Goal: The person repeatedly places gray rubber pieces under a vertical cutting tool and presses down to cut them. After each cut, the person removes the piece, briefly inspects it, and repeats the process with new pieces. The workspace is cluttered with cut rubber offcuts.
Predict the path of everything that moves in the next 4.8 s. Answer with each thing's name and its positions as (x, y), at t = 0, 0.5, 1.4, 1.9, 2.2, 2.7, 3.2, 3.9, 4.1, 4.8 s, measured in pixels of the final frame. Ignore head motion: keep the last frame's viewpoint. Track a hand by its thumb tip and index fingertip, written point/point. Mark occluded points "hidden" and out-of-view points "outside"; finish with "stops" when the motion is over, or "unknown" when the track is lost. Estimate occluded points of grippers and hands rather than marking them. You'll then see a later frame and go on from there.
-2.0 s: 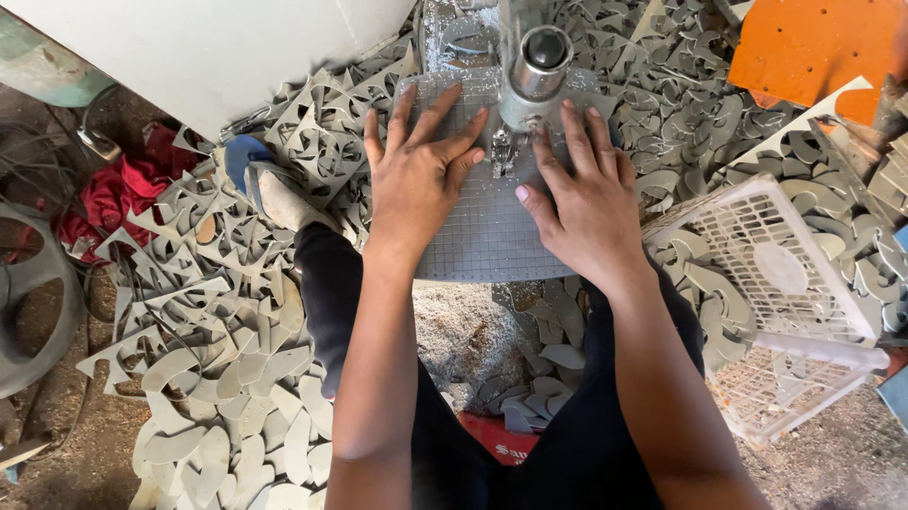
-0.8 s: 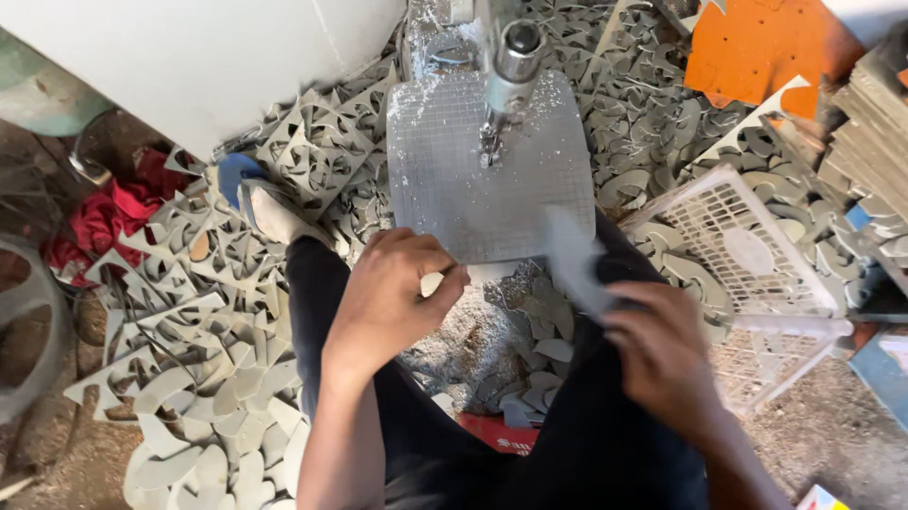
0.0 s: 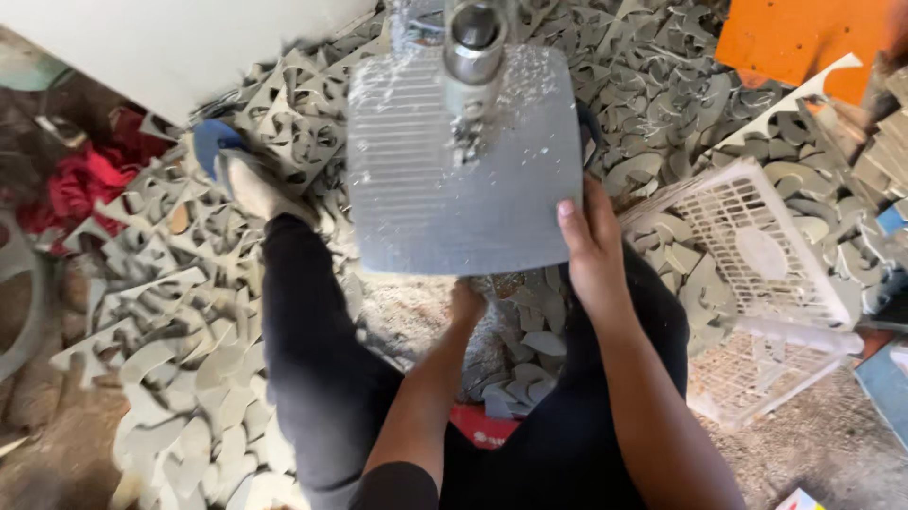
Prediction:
gray curved rubber piece: hidden (492, 299) (488, 213) (532, 198) (505, 200) (493, 180) (488, 171) stops
left hand: (494, 273)/(475, 253) (493, 305)/(483, 291) (438, 216)/(432, 182) (514, 296)/(496, 242) (454, 245)/(450, 225) (441, 220)/(436, 197) (441, 208)/(438, 185) (441, 202)/(436, 181) (441, 201)/(435, 178) (433, 188)/(429, 160)
right hand: (557, 190)/(560, 160) (556, 190)/(558, 166) (544, 218)/(542, 190) (549, 227)/(537, 235) (551, 215)/(568, 177) (518, 206)/(544, 155) (515, 195)/(543, 150) (513, 192)/(544, 148) (512, 190)/(544, 149) (507, 195)/(549, 170)

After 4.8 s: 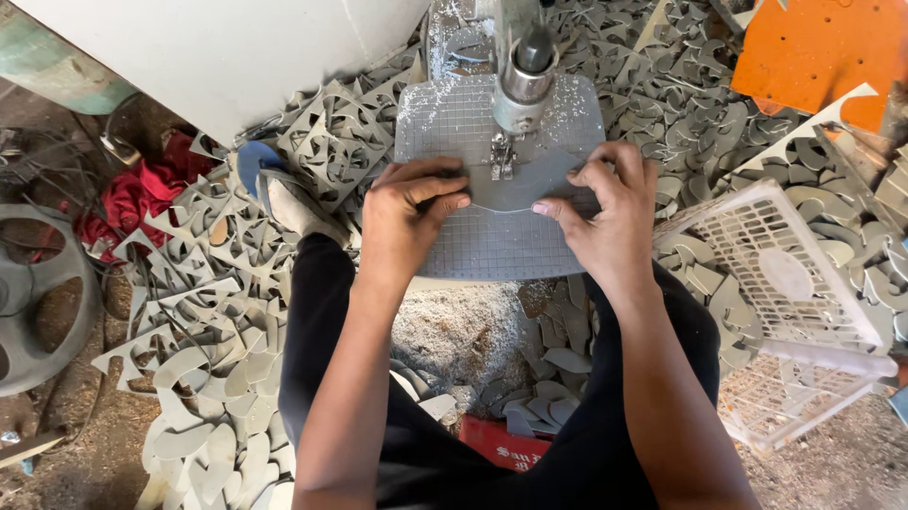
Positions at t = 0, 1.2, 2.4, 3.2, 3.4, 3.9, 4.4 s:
left hand: (468, 202)/(465, 176) (510, 215)/(453, 165) (523, 217)/(463, 127) (507, 205)/(467, 124) (503, 198)/(466, 128) (520, 223)/(482, 157) (506, 217)/(487, 146)
right hand: (536, 211)/(577, 188) (525, 211)/(580, 180) (541, 233)/(559, 188) (518, 242)/(558, 208) (512, 243)/(555, 208) (522, 238)/(553, 207) (507, 238)/(547, 155)

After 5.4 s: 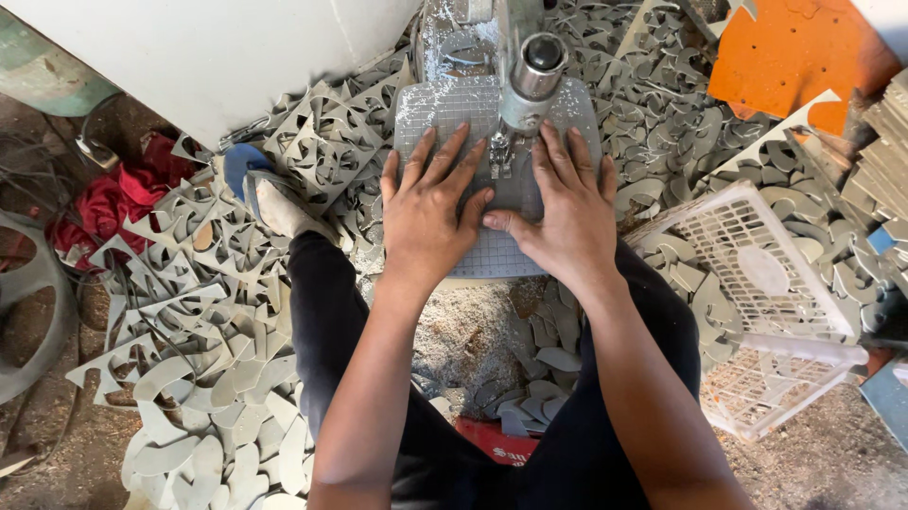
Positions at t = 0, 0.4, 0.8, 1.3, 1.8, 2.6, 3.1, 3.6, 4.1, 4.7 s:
gray curved rubber piece: (508, 187) (506, 184) (501, 182) (501, 178) (502, 182) (495, 169) (493, 164) (491, 158) (488, 151) (480, 129)
left hand: (488, 195)/(481, 142) (480, 190)/(476, 144) (463, 177)/(461, 150) (448, 180)/(465, 159) (487, 206)/(476, 173) (485, 191)/(478, 163) (487, 186)/(477, 159) (486, 180)/(479, 150) (487, 174)/(482, 141) (460, 143)/(447, 120)
right hand: (485, 224)/(542, 141) (480, 216)/(547, 142) (470, 207)/(550, 147) (468, 196)/(556, 143) (506, 212)/(552, 137) (517, 197)/(537, 151) (527, 189)/(538, 143) (526, 184)/(540, 138) stops

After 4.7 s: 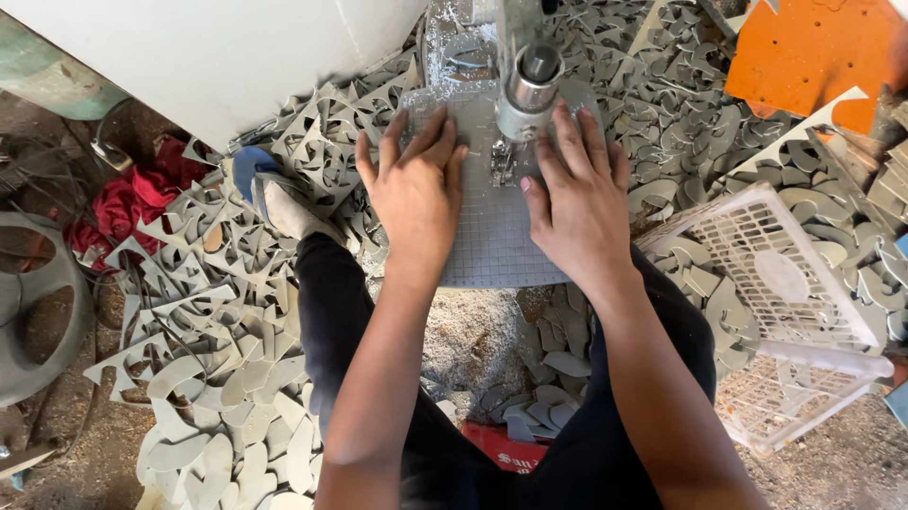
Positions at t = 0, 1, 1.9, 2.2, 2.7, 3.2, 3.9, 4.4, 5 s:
gray curved rubber piece: (484, 133) (470, 200) (776, 322) hidden hidden hidden hidden hidden hidden
gray curved rubber piece: hidden hidden hidden hidden hidden hidden (530, 275) (519, 245) (545, 227)
left hand: (463, 148)/(450, 124) (441, 254)/(435, 221) (483, 300)/(499, 304) (531, 374)/(521, 372) (490, 401)/(492, 363) (490, 400)/(485, 383) (515, 280)/(512, 261) (475, 238)/(474, 220) (504, 268)/(506, 249)
right hand: (533, 184)/(545, 145) (636, 171)/(636, 175) (792, 395)/(866, 343) (632, 221)/(658, 169) (558, 182)/(582, 127) (556, 180)/(582, 122) (605, 226)/(592, 198) (564, 261)/(559, 216) (593, 223)/(600, 193)

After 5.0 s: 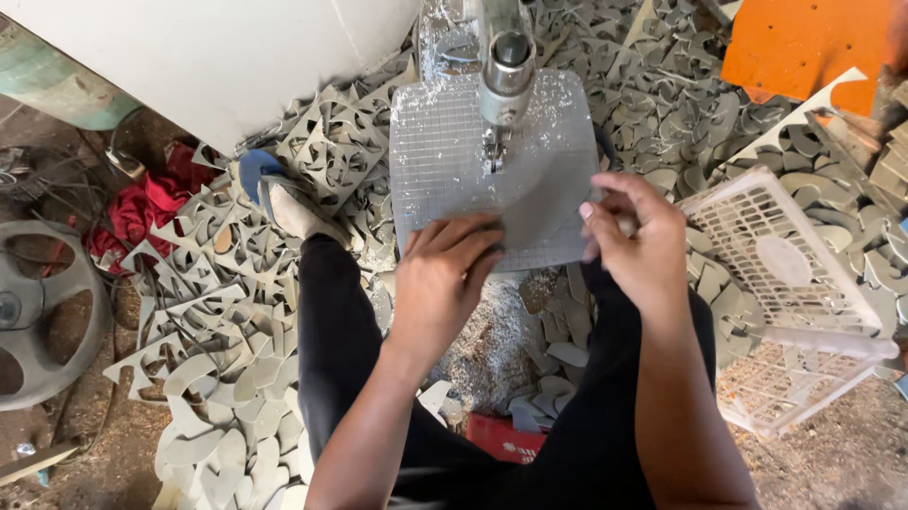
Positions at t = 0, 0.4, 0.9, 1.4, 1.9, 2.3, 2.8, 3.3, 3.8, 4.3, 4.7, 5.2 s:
gray curved rubber piece: (539, 215) (519, 197) (512, 183) stops
left hand: (499, 255)/(500, 236) (475, 238)/(470, 217) (475, 215)/(468, 199) (474, 213)/(468, 197) (472, 208)/(466, 191) (464, 201)/(463, 183) (460, 190)/(460, 167) (510, 208)/(447, 153) (512, 204)/(450, 139) (530, 209)/(453, 127) (514, 205)/(464, 115) (509, 199)/(471, 122)
right hand: (587, 211)/(593, 181) (552, 216)/(559, 184) (542, 199)/(551, 174) (542, 197)/(551, 173) (539, 199)/(554, 180) (535, 201)/(555, 181) (527, 209)/(556, 194) (524, 207)/(552, 195) (541, 213)/(546, 198) (530, 221)/(559, 179) (518, 225)/(552, 194) (518, 233)/(549, 196)

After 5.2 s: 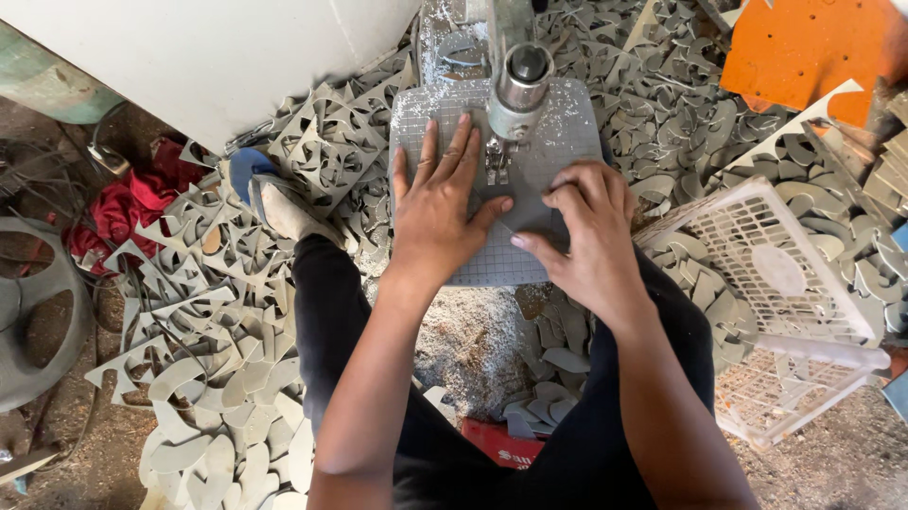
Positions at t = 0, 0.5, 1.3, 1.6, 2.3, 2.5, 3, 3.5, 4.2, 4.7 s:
gray curved rubber piece: (512, 187) (509, 188) (513, 194) (507, 195) (502, 192) (501, 190) (501, 187) (500, 183) (497, 175) (497, 168)
left hand: (510, 207)/(473, 128) (503, 209)/(473, 146) (499, 225)/(473, 154) (491, 220)/(473, 152) (483, 209)/(474, 179) (480, 209)/(474, 175) (479, 200)/(464, 168) (496, 219)/(467, 172) (493, 209)/(464, 160) (492, 202)/(464, 154)
right hand: (519, 242)/(551, 205) (511, 244)/(545, 207) (496, 246)/(553, 153) (488, 247)/(538, 148) (473, 234)/(536, 151) (467, 229)/(539, 149) (488, 224)/(533, 149) (531, 208)/(531, 165) stops

